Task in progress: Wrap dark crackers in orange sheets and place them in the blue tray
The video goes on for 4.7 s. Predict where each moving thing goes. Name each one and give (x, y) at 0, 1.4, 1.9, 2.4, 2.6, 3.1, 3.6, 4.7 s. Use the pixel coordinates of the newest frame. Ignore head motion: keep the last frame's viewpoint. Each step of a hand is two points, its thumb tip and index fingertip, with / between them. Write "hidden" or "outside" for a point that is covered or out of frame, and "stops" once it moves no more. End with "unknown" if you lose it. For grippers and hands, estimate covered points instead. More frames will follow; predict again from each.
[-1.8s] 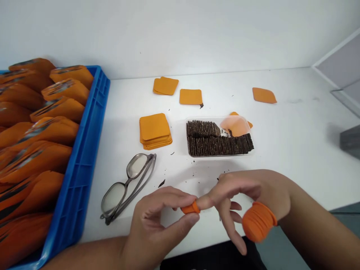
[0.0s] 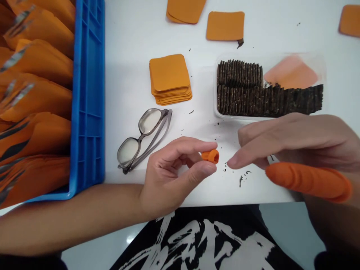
orange rubber finger cot: (210, 156) (220, 164) (222, 164) (224, 169) (226, 172) (222, 168) (222, 162) (225, 164)
left hand: (216, 166)/(220, 148) (216, 165)/(219, 166) (214, 165)/(221, 167) (218, 169)/(220, 173) (216, 172)/(217, 176) (216, 168)/(218, 173) (216, 164)/(216, 169) (215, 166)/(218, 168)
right hand: (259, 172)/(234, 171) (239, 174)/(217, 155) unknown

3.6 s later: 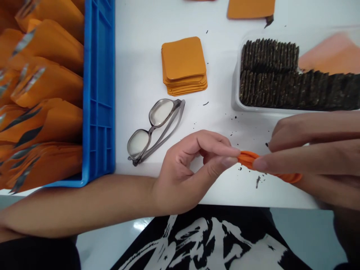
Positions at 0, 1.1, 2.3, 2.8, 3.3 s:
orange rubber finger cot: (247, 159) (251, 162) (245, 150) (235, 151) (232, 158)
left hand: (239, 162)/(239, 167) (236, 163)/(242, 166) (231, 149)/(226, 150) (237, 157)/(227, 145) (242, 166)/(251, 157)

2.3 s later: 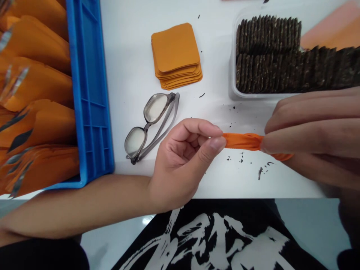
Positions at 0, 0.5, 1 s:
orange rubber finger cot: (242, 141) (233, 142) (229, 150)
left hand: (228, 141)/(222, 142) (234, 148)/(222, 136) (240, 157)/(248, 147)

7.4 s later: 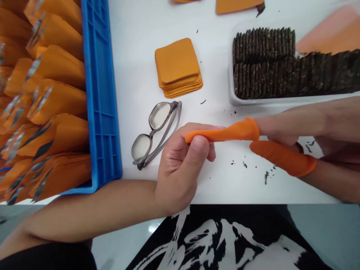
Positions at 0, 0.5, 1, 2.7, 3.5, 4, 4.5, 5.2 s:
orange rubber finger cot: (225, 133) (217, 152) (224, 153) (226, 141) (221, 148) (227, 159) (228, 165) (225, 179)
left hand: (197, 141)/(227, 131) (238, 164)/(230, 147) (249, 171)/(247, 129) (237, 147)/(228, 155) (238, 162)/(235, 142) (249, 179)/(256, 161) (268, 199)/(274, 171) (267, 202)/(283, 172)
right hand: (272, 151)/(241, 135) (260, 160)/(234, 161) (254, 156)/(242, 164) (272, 145)/(239, 143) (262, 157)/(241, 167) unknown

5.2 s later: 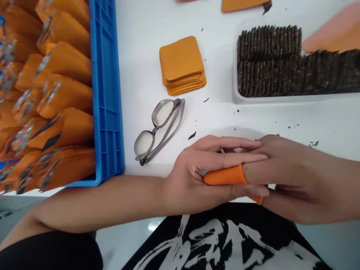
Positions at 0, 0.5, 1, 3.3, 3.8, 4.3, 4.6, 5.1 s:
orange rubber finger cot: (226, 176) (249, 87) hidden hidden hidden hidden hidden hidden
orange wrapper sheet: hidden hidden hidden (265, 156) (244, 150) hidden (268, 171) (249, 121)
left hand: (267, 199)/(284, 170) (247, 170)/(261, 166) (255, 180)/(262, 176) (275, 201)/(249, 146) (244, 153)/(234, 141) (248, 171)/(237, 116) (244, 187)/(265, 178) (216, 142)/(233, 119)

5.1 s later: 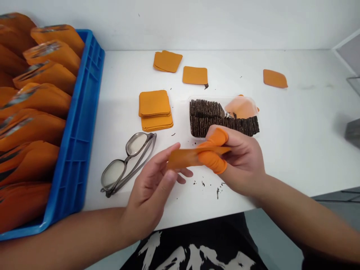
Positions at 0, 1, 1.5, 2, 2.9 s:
orange rubber finger cot: (214, 140) (198, 153) (191, 158) (214, 159) (191, 170)
orange wrapper sheet: (191, 157) (201, 154) (186, 182) (183, 175) (177, 183)
left hand: (174, 170)/(185, 154) (184, 187)/(188, 182) (170, 169)/(178, 177) (195, 200)/(195, 165) (193, 195)/(184, 168)
right hand: (196, 157)/(202, 160) (203, 154)/(209, 152) (178, 219)/(190, 180) (189, 171)/(219, 180) (178, 180)/(189, 187)

